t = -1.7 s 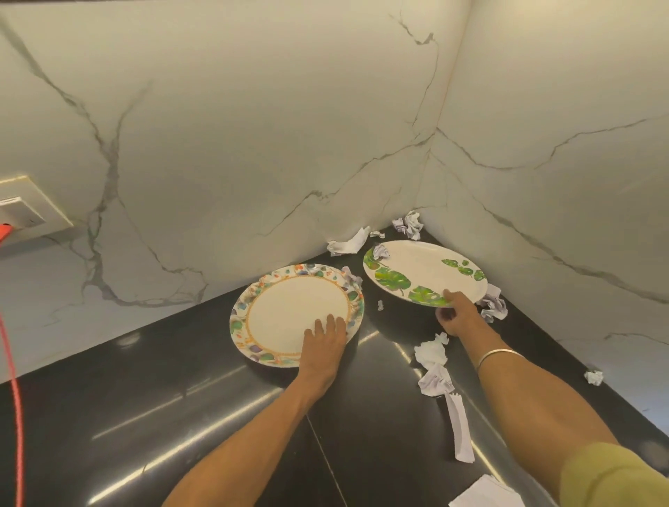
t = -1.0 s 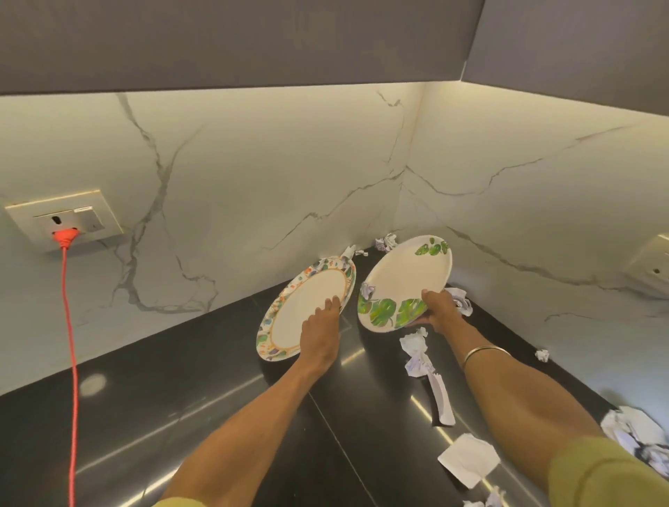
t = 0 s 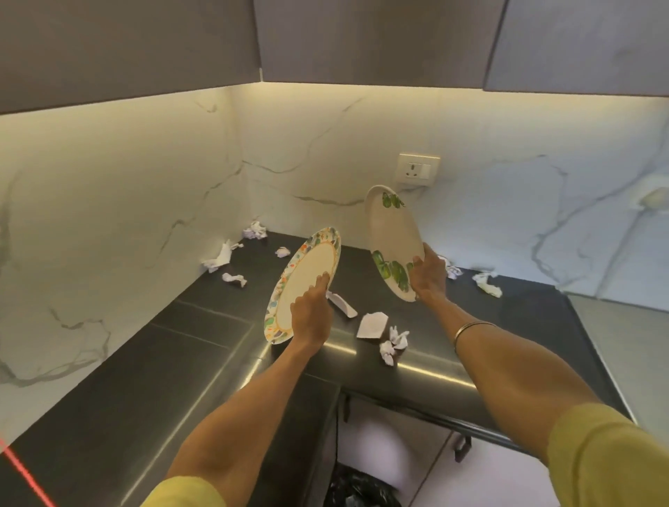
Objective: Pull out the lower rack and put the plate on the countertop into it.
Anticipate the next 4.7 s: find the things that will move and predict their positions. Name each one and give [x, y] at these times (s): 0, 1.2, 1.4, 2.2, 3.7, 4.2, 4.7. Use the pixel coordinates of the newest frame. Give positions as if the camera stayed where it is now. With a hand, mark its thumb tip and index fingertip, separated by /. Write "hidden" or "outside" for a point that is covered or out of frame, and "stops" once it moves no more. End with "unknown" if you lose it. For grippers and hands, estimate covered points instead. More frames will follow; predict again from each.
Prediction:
plate with colorful patterned rim: [302, 284] outside outside hidden outside outside outside
white plate with green leaves: [394, 243] outside outside hidden outside outside outside
left hand: [318, 300]/[323, 272] outside outside outside outside outside outside
right hand: [417, 257]/[414, 249] outside outside unknown

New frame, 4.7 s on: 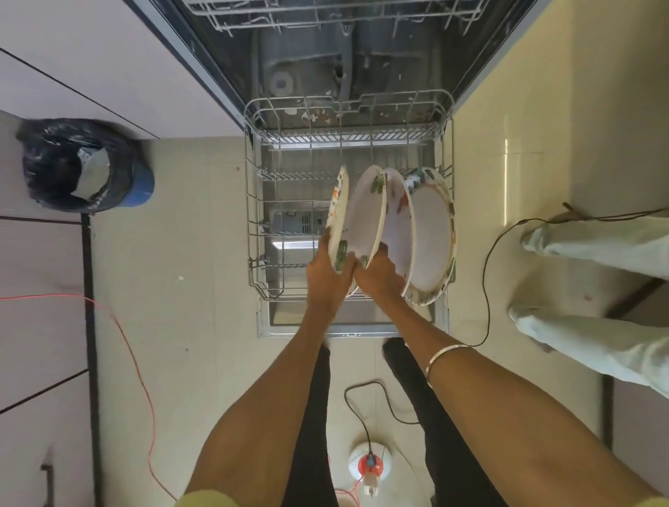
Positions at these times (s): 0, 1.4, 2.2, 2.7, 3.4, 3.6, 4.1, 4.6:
plate with colorful patterned rim: [338, 222] [329, 131] stops
white plate with green leaves: [365, 220] [351, 99] stops
lower wire dishwasher rack: [350, 201] [348, 206] [349, 183] [345, 159] [341, 131] [341, 130] [341, 118] [338, 103]
left hand: [353, 250]/[329, 227] [335, 304]/[326, 294] [321, 241]/[325, 233] [322, 201]/[315, 186] [318, 177]/[319, 149] [318, 172]/[316, 141] [317, 159]/[310, 119] [326, 120]/[309, 88]
right hand: [353, 252]/[372, 245] [355, 289]/[361, 278] [359, 240]/[353, 236] [363, 199]/[362, 178] [350, 167]/[361, 143] [353, 167]/[360, 136] [355, 146]/[358, 110] [349, 115]/[356, 73]

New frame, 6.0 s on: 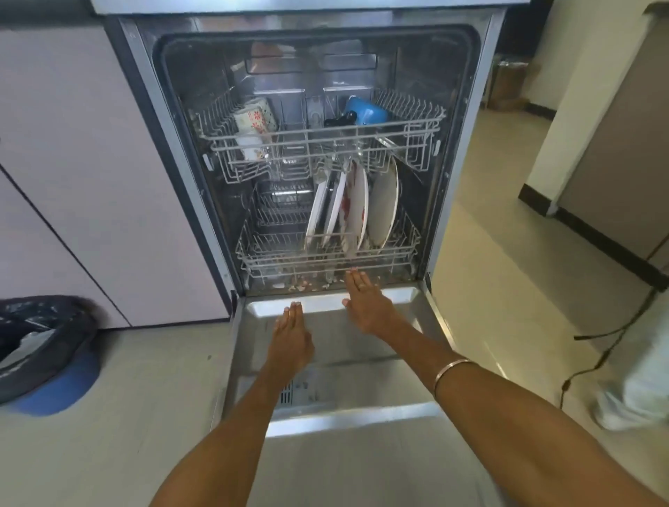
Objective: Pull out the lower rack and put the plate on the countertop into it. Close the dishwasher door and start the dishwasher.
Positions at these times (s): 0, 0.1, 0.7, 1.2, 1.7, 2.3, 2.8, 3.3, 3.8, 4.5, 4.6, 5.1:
steel dishwasher door: [350, 408] [350, 408] [350, 408] [350, 408] [356, 424] [361, 415] [355, 256] [338, 149] [337, 127] [334, 142] [333, 145] [333, 153]
left hand: [305, 329]/[295, 305] [305, 346]/[296, 318] [328, 437]/[319, 409] outside outside outside [333, 298]/[323, 318] [298, 105]/[262, 55] [305, 25]/outside [269, 33]/outside [268, 33]/outside [300, 47]/outside
right hand: [347, 300]/[352, 272] [350, 314]/[355, 286] [374, 431]/[383, 396] outside outside outside [589, 246]/[535, 287] [394, 62]/[407, 18] [359, 31]/outside [369, 10]/outside [368, 8]/outside [392, 2]/outside

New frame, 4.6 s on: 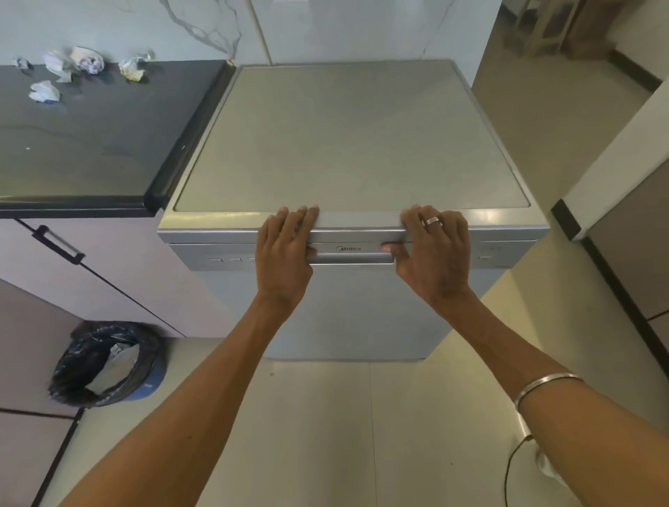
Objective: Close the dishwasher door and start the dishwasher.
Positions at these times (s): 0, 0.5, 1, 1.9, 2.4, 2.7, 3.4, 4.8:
steel dishwasher door: [350, 295] [350, 301] [339, 304] stops
left hand: [300, 248]/[308, 208] [325, 279]/[312, 212] [306, 237]/[305, 212] [237, 91]/[227, 79] [232, 16]/outside outside outside outside
right hand: [387, 241]/[409, 223] [407, 251]/[409, 226] [419, 234]/[410, 220] [318, 88]/[330, 77] outside outside outside outside

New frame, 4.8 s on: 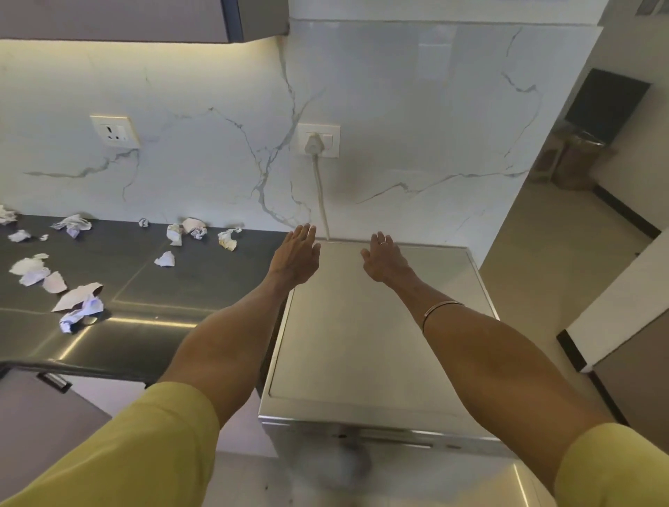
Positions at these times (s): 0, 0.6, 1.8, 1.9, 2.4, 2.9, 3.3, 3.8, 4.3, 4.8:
left hand: [315, 244]/[311, 226] [294, 343]/[291, 320] [284, 435]/[293, 403] [285, 433]/[293, 404] [280, 435]/[292, 404] [291, 439]/[290, 411] [296, 446]/[294, 414] [298, 445]/[296, 415] [293, 439]/[291, 408] [205, 422]/[202, 398]
right hand: [366, 251]/[377, 237] [364, 350]/[382, 330] [354, 443]/[373, 411] [355, 443]/[373, 411] [365, 439]/[374, 411] [395, 462]/[386, 420] [401, 458]/[409, 423] [401, 462]/[410, 426] [384, 457]/[398, 426] [283, 412]/[296, 400]

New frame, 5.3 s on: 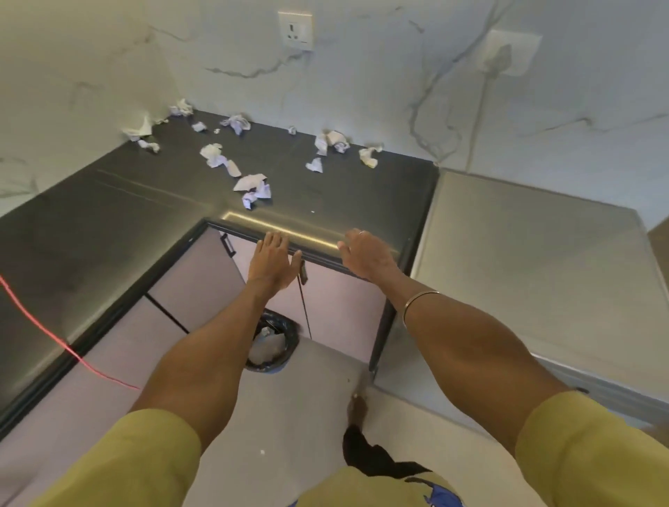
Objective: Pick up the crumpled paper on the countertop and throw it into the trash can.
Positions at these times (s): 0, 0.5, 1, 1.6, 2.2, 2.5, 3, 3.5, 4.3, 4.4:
crumpled white paper wad: [258, 193] [258, 193] [258, 193] [265, 190] [272, 176] [273, 177] [274, 181] [259, 181] [248, 197] [248, 198]
small crumpled white paper: [315, 165] [315, 165] [315, 165] [315, 165] [316, 165] [316, 167] [303, 170] [265, 183] [252, 204] [252, 204]
crumpled purple-white paper scrap: hidden hidden hidden hidden hidden hidden [278, 174] [279, 190] [273, 184] [270, 180]
left hand: [298, 252]/[283, 234] [263, 193]/[252, 201] [243, 181]/[238, 187] [265, 186]/[267, 182] [271, 170]/[271, 175] [269, 167]/[272, 167] [267, 169]/[271, 165] [255, 172]/[262, 168] [248, 186]/[248, 187] [248, 186]/[249, 186]
right hand: [340, 240]/[351, 242] [311, 183]/[321, 192] [288, 169]/[294, 178] [293, 166]/[293, 173] [316, 159]/[315, 153] [307, 166]/[312, 157] [298, 163]/[297, 163] [260, 172]/[258, 172] [276, 196]/[282, 188] [277, 188]/[281, 189]

